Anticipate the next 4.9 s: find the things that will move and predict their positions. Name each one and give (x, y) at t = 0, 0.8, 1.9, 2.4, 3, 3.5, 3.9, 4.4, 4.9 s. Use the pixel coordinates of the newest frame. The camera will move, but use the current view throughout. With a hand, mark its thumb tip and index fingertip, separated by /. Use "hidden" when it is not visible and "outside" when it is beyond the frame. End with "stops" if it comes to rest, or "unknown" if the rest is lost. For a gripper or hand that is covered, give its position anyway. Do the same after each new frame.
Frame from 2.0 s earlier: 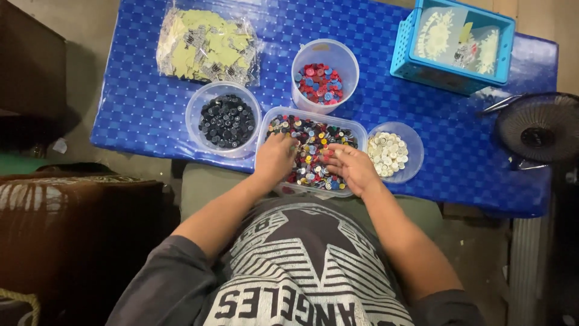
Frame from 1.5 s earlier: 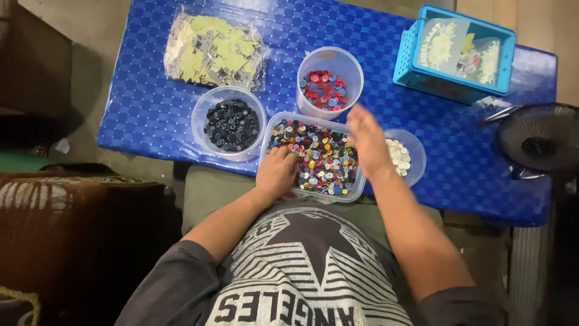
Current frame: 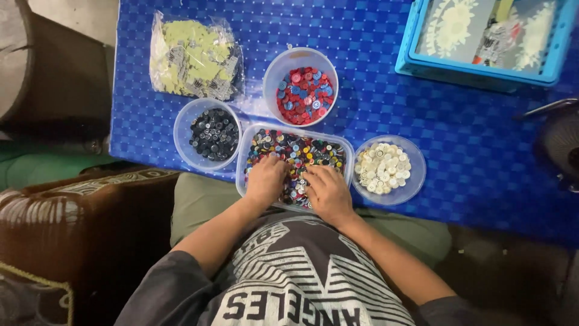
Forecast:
left hand: (286, 170)/(285, 170) (268, 157)/(281, 159) (280, 175)/(280, 166) (295, 180)/(295, 172) (273, 165)/(277, 169) (215, 141)/(223, 146) (259, 164)/(255, 155) (276, 181)/(275, 175) (275, 171)/(272, 171)
right hand: (303, 185)/(303, 174) (303, 183)/(305, 174) (310, 182)/(309, 179) (308, 185)/(307, 181) (303, 187)/(299, 182) (306, 185)/(303, 186) (313, 182)/(307, 175) (247, 165)/(242, 141) (309, 185)/(312, 181)

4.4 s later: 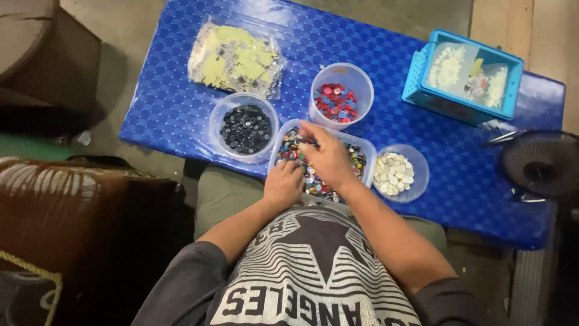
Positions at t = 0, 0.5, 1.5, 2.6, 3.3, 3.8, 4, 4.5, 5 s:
left hand: (303, 177)/(302, 170) (301, 168)/(298, 168) (304, 164)/(307, 164) (400, 155)/(390, 149) (307, 172)/(306, 161) stops
right hand: (301, 147)/(301, 125) (333, 182)/(334, 180) (335, 184)/(334, 178) (334, 181)/(338, 187) (335, 179)/(330, 171) (340, 176)/(336, 170) (343, 174)/(342, 169) (392, 164)/(377, 160) (329, 168)/(326, 156)

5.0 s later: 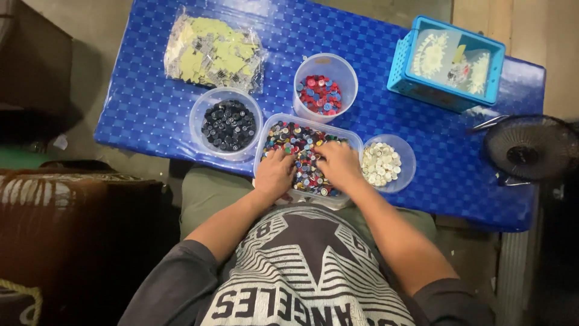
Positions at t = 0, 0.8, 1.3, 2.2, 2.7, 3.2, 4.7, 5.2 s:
left hand: (294, 168)/(294, 158) (292, 160)/(290, 152) (291, 157)/(290, 154) (291, 159)/(291, 155) (291, 159)/(287, 161) (290, 155)/(291, 159) (294, 166)/(289, 162) (295, 165)/(290, 163)
right hand: (317, 161)/(313, 149) (324, 168)/(324, 166) (336, 167)/(334, 166) (295, 142)/(295, 141) (327, 171)/(329, 171) (325, 173)/(328, 172) (331, 167)/(329, 167) (334, 168)/(333, 167)

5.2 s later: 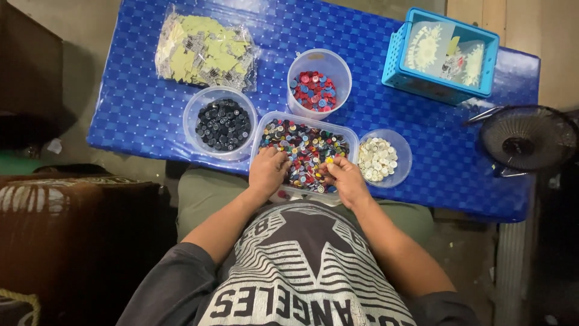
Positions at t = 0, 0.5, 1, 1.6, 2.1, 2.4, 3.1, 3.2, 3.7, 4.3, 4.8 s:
left hand: (289, 163)/(284, 161) (285, 159)/(286, 156) (279, 145)/(290, 153) (259, 146)/(255, 135) (287, 165)/(283, 154) (286, 167)/(284, 155) (286, 159)/(282, 162) (286, 158)/(282, 161) (287, 158)/(282, 156) (288, 157)/(285, 157) (284, 151)/(285, 154)
right hand: (328, 165)/(327, 164) (323, 172)/(323, 162) (322, 175)/(318, 164) (323, 147)/(321, 142) (321, 167)/(318, 162) (316, 172)/(313, 167) (331, 163)/(323, 158) (332, 161)/(324, 158) (329, 156)/(327, 152) (315, 154)/(312, 150) (318, 172)/(317, 166)

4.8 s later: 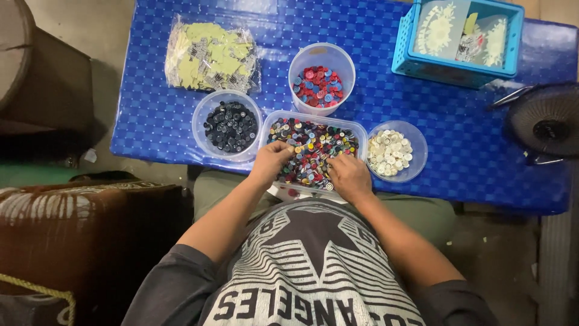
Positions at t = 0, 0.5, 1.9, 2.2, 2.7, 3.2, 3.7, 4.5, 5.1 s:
left hand: (291, 150)/(293, 152) (291, 141)/(285, 142) (291, 157)/(290, 156) (291, 158)/(289, 157) (289, 159)/(287, 160) (293, 143)/(295, 147) (287, 136)/(288, 142) (300, 124)/(296, 125) (291, 165)/(292, 148)
right hand: (328, 169)/(327, 162) (327, 170)/(327, 162) (336, 160)/(332, 157) (340, 155)/(332, 151) (326, 155)/(325, 149) (332, 170)/(328, 162) (328, 172)/(328, 163) (327, 169)/(328, 159) (317, 165)/(310, 157)

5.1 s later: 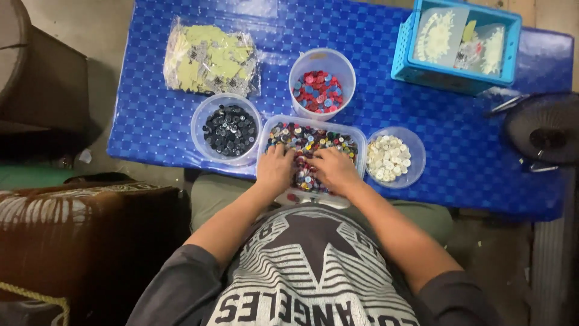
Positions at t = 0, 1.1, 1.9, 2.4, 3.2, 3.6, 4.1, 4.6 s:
left hand: (290, 169)/(291, 152) (311, 156)/(305, 165) (294, 151)/(285, 150) (304, 150)/(301, 152) (308, 141)/(310, 142) (295, 153)/(292, 143) (301, 184)/(296, 180) (296, 165)/(294, 160)
right hand: (317, 170)/(310, 162) (321, 168)/(318, 166) (332, 162)/(341, 163) (322, 158)/(327, 155) (335, 157)/(323, 146) (340, 165)/(338, 154) (318, 185)/(317, 185) (331, 171)/(329, 166)

